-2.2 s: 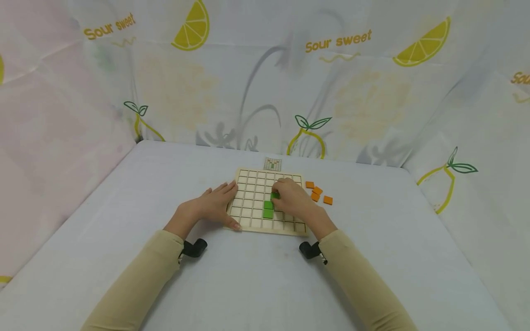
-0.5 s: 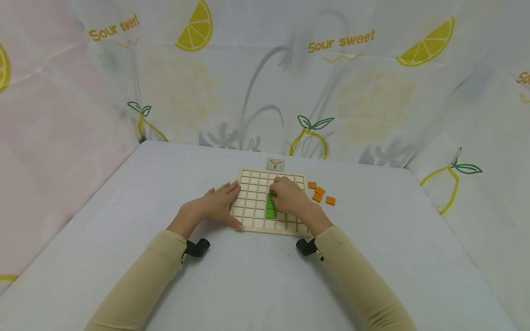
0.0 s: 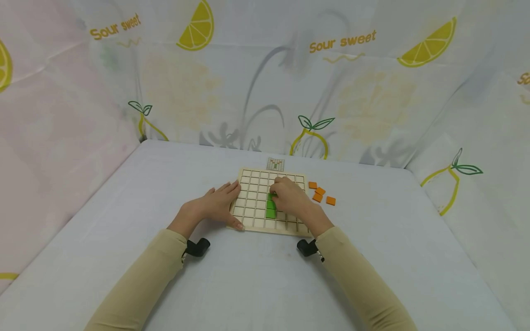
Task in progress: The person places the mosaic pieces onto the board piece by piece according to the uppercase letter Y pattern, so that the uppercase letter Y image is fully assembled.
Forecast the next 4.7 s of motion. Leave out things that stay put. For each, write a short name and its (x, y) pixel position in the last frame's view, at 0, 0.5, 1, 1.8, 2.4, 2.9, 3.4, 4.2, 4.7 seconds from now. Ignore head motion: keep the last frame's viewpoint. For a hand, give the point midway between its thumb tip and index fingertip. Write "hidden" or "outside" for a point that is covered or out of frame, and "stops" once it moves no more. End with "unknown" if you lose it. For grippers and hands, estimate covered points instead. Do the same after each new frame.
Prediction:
right hand: (267, 196) (270, 197) (275, 196) (288, 195) (296, 195) (305, 197) (309, 196) (315, 198) (315, 198)

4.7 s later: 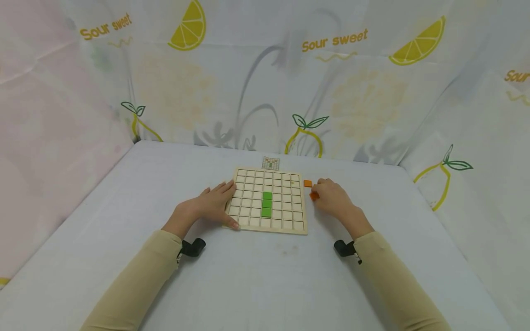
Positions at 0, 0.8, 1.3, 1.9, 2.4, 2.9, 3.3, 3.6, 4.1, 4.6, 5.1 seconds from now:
orange square mosaic tile: (315, 196) (314, 195) (311, 193) (306, 191) (298, 189) (287, 189) (282, 188) (278, 188) (271, 185) (265, 183) (262, 181)
right hand: (311, 196) (311, 198) (308, 196) (303, 194) (293, 193) (283, 191) (278, 190) (274, 190) (267, 189) (261, 186) (258, 185)

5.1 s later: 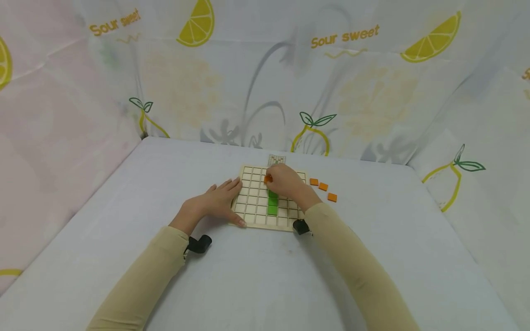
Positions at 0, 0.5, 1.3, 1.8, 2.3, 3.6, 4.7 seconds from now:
orange square mosaic tile: (268, 178) (266, 177) (258, 173) stops
right hand: (264, 183) (263, 180) (254, 175) (251, 175) (251, 175) (254, 178) (270, 181)

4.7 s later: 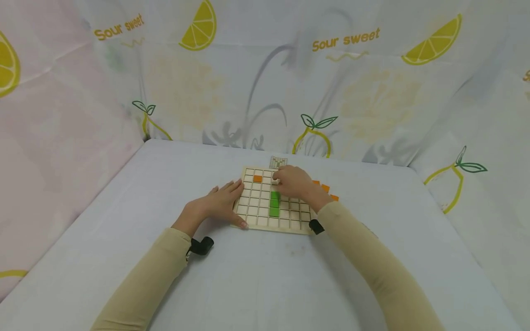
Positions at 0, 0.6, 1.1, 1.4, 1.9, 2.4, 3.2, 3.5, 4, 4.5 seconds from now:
right hand: (272, 183) (283, 182) (290, 182) (296, 183) (302, 181) (309, 182) (310, 185) stops

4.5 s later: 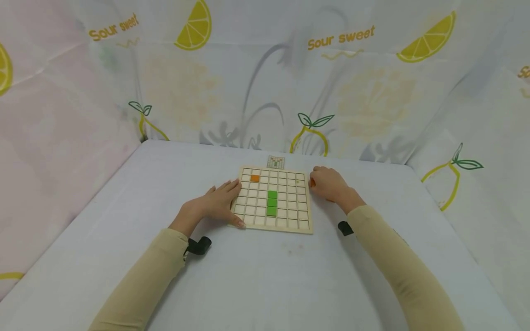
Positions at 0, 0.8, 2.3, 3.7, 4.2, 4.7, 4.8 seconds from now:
orange square mosaic tile: (312, 183) (308, 180) (294, 182) (280, 185) (275, 185) (271, 185) (270, 185)
right hand: (309, 185) (304, 183) (289, 184) (275, 187) (270, 187) (265, 187) (263, 187)

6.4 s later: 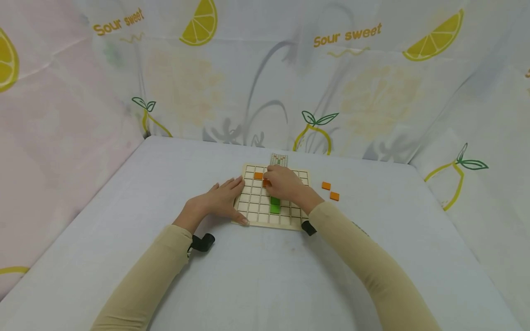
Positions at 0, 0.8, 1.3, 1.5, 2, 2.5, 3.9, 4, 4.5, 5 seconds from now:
right hand: (262, 184) (263, 185) (267, 185) (268, 186) (276, 186) (284, 187) (310, 180) (312, 180) (317, 182) (321, 186)

